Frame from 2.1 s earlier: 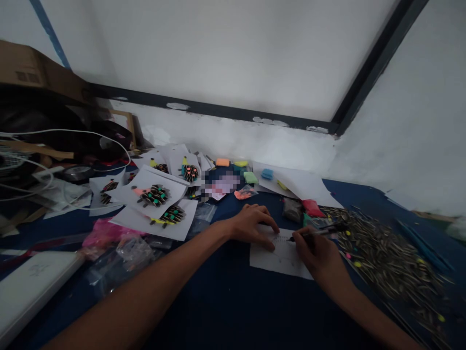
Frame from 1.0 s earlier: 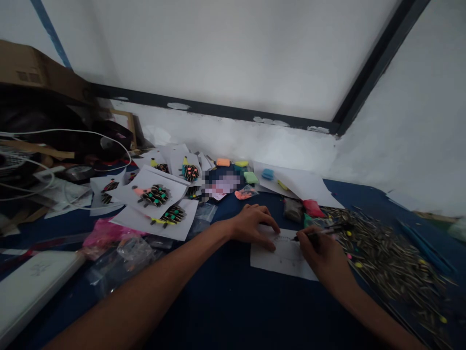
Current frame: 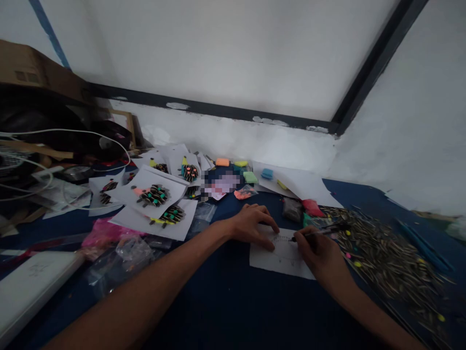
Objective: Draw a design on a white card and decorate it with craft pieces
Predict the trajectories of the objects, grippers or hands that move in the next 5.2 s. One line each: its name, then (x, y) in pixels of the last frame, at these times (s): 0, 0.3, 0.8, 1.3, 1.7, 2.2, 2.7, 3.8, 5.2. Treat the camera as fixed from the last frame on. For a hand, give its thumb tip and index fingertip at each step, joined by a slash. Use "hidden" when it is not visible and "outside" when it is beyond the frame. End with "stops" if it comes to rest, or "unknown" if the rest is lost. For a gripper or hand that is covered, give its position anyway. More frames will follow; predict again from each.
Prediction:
black marker pen: (320, 231) (320, 231) (321, 232) (323, 230) (322, 230) (322, 230) (321, 231) (313, 239) (317, 237)
left hand: (276, 250)/(279, 234) (277, 250)/(279, 234) (276, 250)/(279, 235) (276, 250)/(279, 235) (276, 250)/(279, 235) (275, 250)/(279, 235) (275, 250)/(279, 234) (269, 241)/(278, 233) (270, 235)/(274, 229)
right hand: (294, 233)/(297, 244) (294, 232)/(297, 242) (295, 233)/(298, 244) (297, 231)/(300, 243) (296, 232)/(299, 243) (296, 232)/(299, 243) (297, 233)/(299, 243) (287, 239)/(286, 249) (291, 239)/(293, 251)

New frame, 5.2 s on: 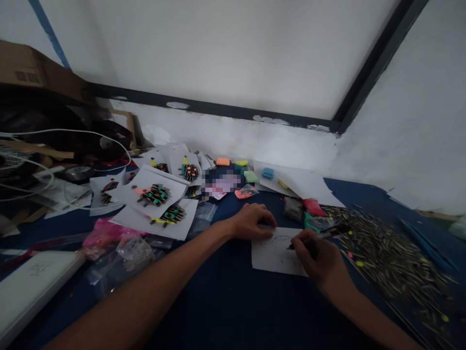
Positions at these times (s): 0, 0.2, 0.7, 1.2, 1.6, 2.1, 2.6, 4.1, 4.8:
left hand: (271, 235)/(275, 229) (271, 235)/(276, 229) (271, 235)/(276, 229) (273, 254)/(277, 231) (275, 253)/(277, 231) stops
right hand: (292, 238)/(295, 251) (292, 238)/(294, 250) (291, 238)/(293, 251) (292, 238)/(295, 252) (289, 236)/(290, 250) (288, 237)/(287, 249) stops

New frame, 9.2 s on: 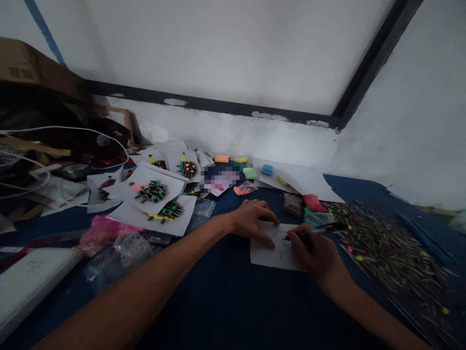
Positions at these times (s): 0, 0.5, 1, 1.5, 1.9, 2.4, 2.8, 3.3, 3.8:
right hand: (290, 232)/(289, 240) (290, 233)/(289, 243) (294, 230)/(295, 244) (292, 230)/(292, 242) (292, 230)/(292, 242) (292, 231)/(291, 241) (291, 232)/(292, 241) (295, 229)/(299, 244) (295, 228)/(296, 243)

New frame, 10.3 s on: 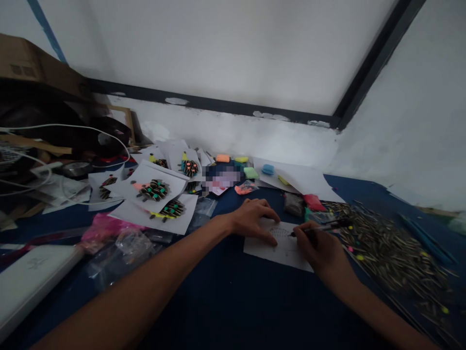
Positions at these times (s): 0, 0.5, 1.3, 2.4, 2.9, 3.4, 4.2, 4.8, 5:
black marker pen: (321, 227) (321, 227) (320, 228) (322, 227) (322, 227) (323, 226) (329, 225) (311, 233) (307, 233)
left hand: (278, 247)/(281, 225) (277, 246)/(280, 224) (278, 246)/(281, 224) (277, 246)/(281, 227) (277, 246)/(281, 227) (277, 246)/(281, 227) (277, 234)/(280, 222) (271, 231)/(279, 223) (271, 230)/(279, 224)
right hand: (295, 228)/(295, 238) (294, 229)/(297, 239) (293, 229)/(295, 239) (295, 229)/(297, 238) (295, 228)/(299, 242) (296, 228)/(301, 242) (300, 225)/(303, 238) (284, 233)/(282, 240) (281, 233)/(279, 240)

